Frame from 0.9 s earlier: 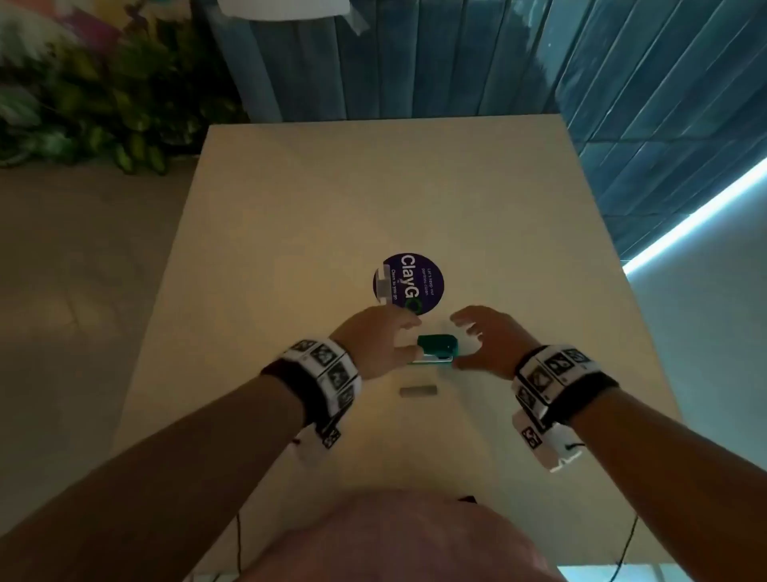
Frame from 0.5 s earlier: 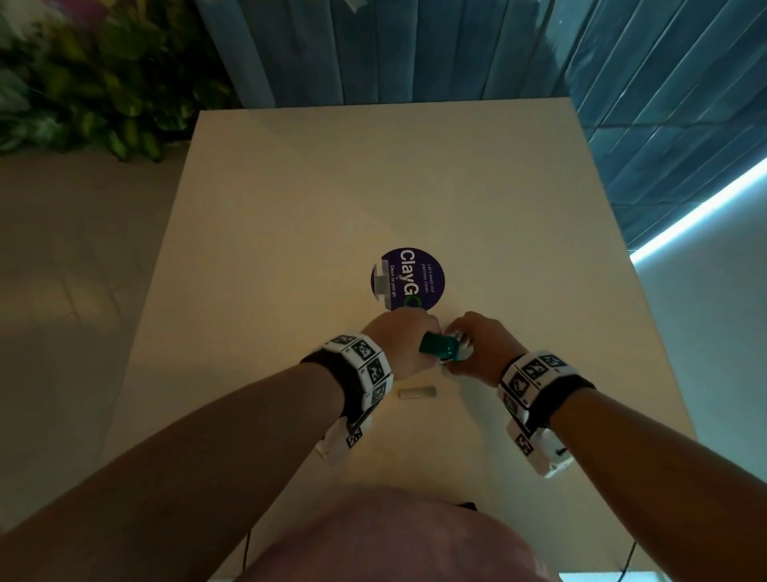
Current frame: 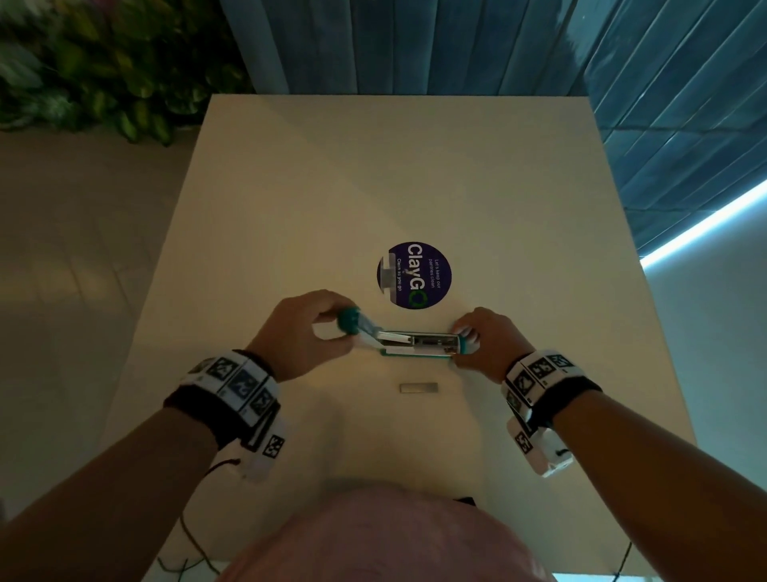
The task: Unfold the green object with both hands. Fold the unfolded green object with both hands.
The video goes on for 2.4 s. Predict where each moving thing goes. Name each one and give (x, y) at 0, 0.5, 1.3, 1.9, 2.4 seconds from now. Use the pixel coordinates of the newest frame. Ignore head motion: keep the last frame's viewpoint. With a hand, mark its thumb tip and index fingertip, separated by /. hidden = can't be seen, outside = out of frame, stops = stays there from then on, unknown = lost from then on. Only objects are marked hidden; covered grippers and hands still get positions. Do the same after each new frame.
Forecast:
green stapler: (405, 341) (384, 343) stops
left hand: (353, 343)/(359, 312) (329, 357)/(330, 335) stops
right hand: (453, 362)/(452, 336) (453, 358)/(453, 330) (426, 355)/(421, 350) (436, 338)/(431, 337) (440, 362)/(440, 331)

